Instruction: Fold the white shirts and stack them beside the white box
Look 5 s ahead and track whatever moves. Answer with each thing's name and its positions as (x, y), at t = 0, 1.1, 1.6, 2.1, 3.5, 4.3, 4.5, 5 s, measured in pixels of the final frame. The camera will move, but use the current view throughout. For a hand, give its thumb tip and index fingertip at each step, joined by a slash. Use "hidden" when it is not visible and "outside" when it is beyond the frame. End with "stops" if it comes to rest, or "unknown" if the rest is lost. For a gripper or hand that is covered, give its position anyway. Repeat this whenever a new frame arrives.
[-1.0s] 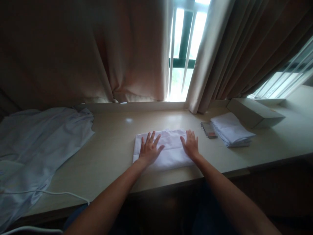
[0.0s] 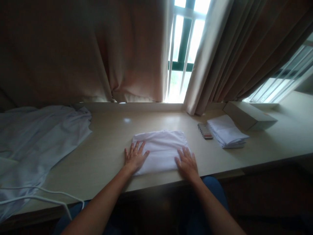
white shirt: (160, 152) (161, 154) (162, 154) (162, 154) (147, 159) (145, 166) stops
left hand: (148, 151)/(145, 142) (165, 136)/(165, 131) (165, 148)/(163, 140) (163, 148)/(162, 141) (138, 156)/(128, 151) (129, 176)/(132, 164) (135, 175)/(138, 168) (135, 166)/(132, 154)
right hand: (177, 158)/(179, 149) (191, 154)/(192, 150) (184, 149)/(188, 152) (182, 147)/(181, 148) (158, 136)/(158, 130) (159, 132)/(163, 138) (163, 129)/(164, 135) (152, 146)/(153, 142)

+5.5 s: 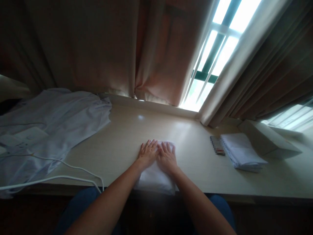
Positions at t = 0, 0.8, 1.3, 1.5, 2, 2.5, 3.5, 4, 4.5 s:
white shirt: (157, 168) (162, 164) (161, 162) (161, 162) (164, 166) (165, 165) (168, 157) stops
left hand: (160, 150)/(159, 142) (166, 164)/(161, 150) (159, 176)/(157, 161) (159, 176)/(157, 160) (163, 176)/(159, 159) (162, 175)/(159, 159) (155, 159)/(154, 152) (160, 182)/(158, 166) (152, 175)/(156, 165)
right hand: (158, 153)/(158, 143) (168, 152)/(172, 143) (163, 172)/(167, 160) (163, 172)/(167, 160) (154, 148)/(156, 140) (166, 148)/(168, 141) (181, 170)/(184, 163) (185, 168)/(186, 162) (179, 177)/(180, 163)

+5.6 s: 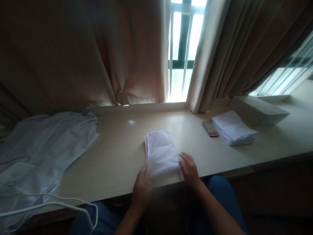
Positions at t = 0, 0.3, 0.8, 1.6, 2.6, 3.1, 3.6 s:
white shirt: (162, 155) (161, 154) (161, 155) (159, 158) (168, 163) (167, 160) (166, 159)
left hand: (147, 180)/(153, 170) (155, 158)/(157, 154) (162, 144)/(157, 137) (155, 185)/(162, 171) (148, 143)/(151, 138) (148, 140)/(149, 144) (160, 161)/(153, 150)
right hand: (181, 163)/(179, 155) (173, 169)/(172, 158) (173, 168)/(171, 159) (174, 170)/(173, 161) (197, 146)/(180, 146) (182, 170)/(178, 164) (182, 170)/(177, 160)

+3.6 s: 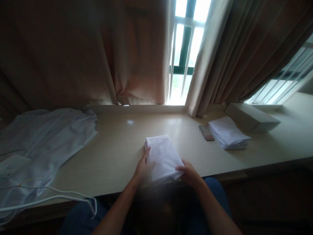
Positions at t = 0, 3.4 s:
white shirt: (162, 159) (231, 131)
left hand: (156, 161)/(150, 150) (155, 161)/(153, 158)
right hand: (177, 169)/(173, 160) (229, 144)/(235, 140)

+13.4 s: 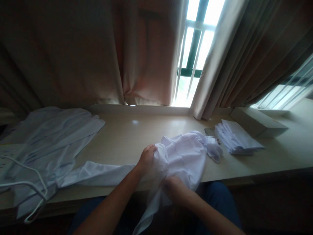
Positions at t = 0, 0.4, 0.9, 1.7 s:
white shirt: (179, 162) (173, 169) (165, 175) (162, 173)
left hand: (157, 149)/(157, 152) (153, 154)/(152, 158) unknown
right hand: (165, 189)/(160, 190) (186, 145)/(182, 136) (179, 161)/(178, 161) (173, 154)/(169, 146)

